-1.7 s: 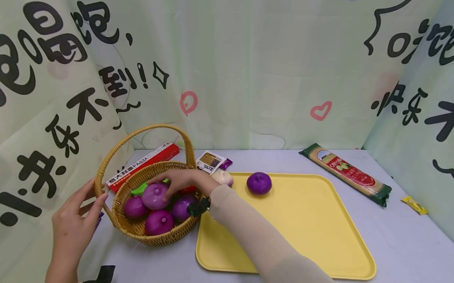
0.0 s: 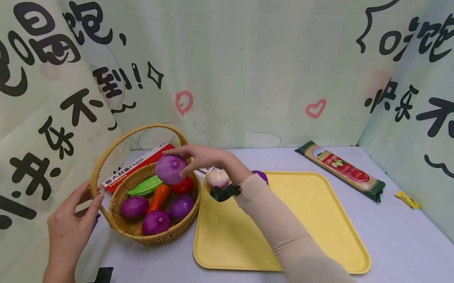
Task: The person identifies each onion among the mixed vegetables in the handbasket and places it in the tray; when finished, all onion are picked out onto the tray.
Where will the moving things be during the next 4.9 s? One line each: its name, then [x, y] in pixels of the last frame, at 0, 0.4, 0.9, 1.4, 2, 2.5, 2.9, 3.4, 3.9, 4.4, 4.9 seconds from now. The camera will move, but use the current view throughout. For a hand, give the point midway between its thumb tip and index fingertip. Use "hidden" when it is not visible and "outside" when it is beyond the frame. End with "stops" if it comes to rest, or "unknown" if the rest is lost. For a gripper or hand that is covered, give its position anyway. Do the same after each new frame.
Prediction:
light purple onion: [171, 169] [185, 160] [201, 155] [216, 150] [239, 150] [253, 151] [263, 152] [273, 153] [284, 158] [294, 161] [299, 165]
right hand: [178, 165] [193, 157] [208, 151] [223, 146] [246, 146] [259, 147] [268, 149] [279, 149] [290, 153] [299, 157] [304, 161]

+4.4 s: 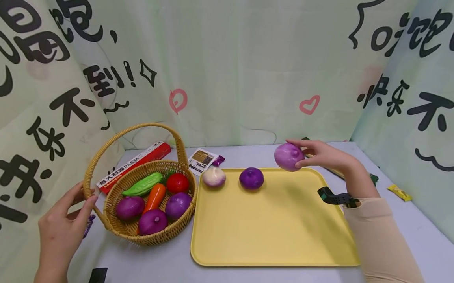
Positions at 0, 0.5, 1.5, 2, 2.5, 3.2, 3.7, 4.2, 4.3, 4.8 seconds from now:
light purple onion: [289, 157] [294, 161] [301, 172] [304, 178] [303, 181] stops
right hand: [294, 153] [299, 157] [308, 166] [309, 172] [307, 175] [306, 174] [308, 169] [308, 165] [308, 163] [302, 154]

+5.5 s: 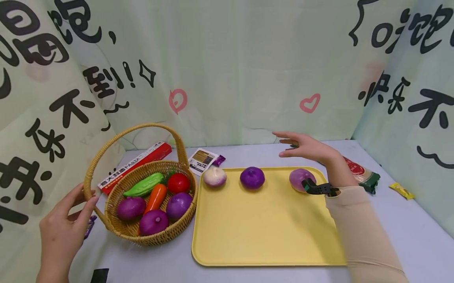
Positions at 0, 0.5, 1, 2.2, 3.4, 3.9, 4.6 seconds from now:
right hand: [281, 144] [261, 142] [243, 139] [191, 151] [172, 183] [169, 192] [173, 201]

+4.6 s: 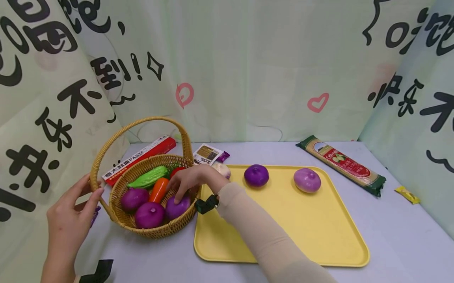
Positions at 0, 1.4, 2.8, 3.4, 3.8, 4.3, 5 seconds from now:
violet onion: [178, 207] [181, 176] [209, 161] [217, 166] [221, 175] [223, 191] [222, 205]
right hand: [177, 196] [183, 172] [214, 155] [223, 160] [227, 169] [228, 186] [227, 198]

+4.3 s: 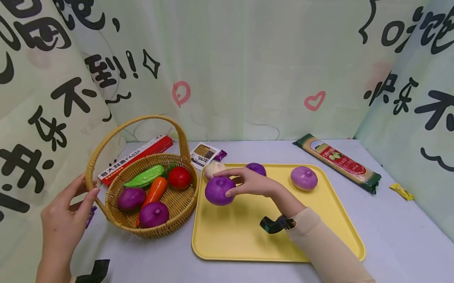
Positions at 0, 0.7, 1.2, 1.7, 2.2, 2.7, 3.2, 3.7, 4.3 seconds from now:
violet onion: [221, 190] [220, 203] [219, 208] [219, 214] stops
right hand: [226, 185] [225, 197] [224, 203] [223, 207] [222, 209] [223, 207] [225, 203] [228, 192] [226, 177]

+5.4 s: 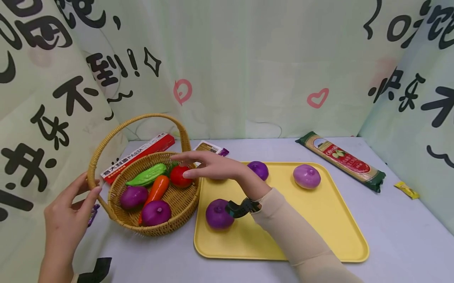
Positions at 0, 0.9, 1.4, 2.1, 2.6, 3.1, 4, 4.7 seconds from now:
magenta onion: [156, 214] [156, 214] [156, 214] [156, 214] [159, 213] [158, 214] [150, 197] [162, 174]
right hand: [185, 167] [153, 163] [151, 181] [155, 202] [161, 208] [163, 210] [157, 192] [168, 169]

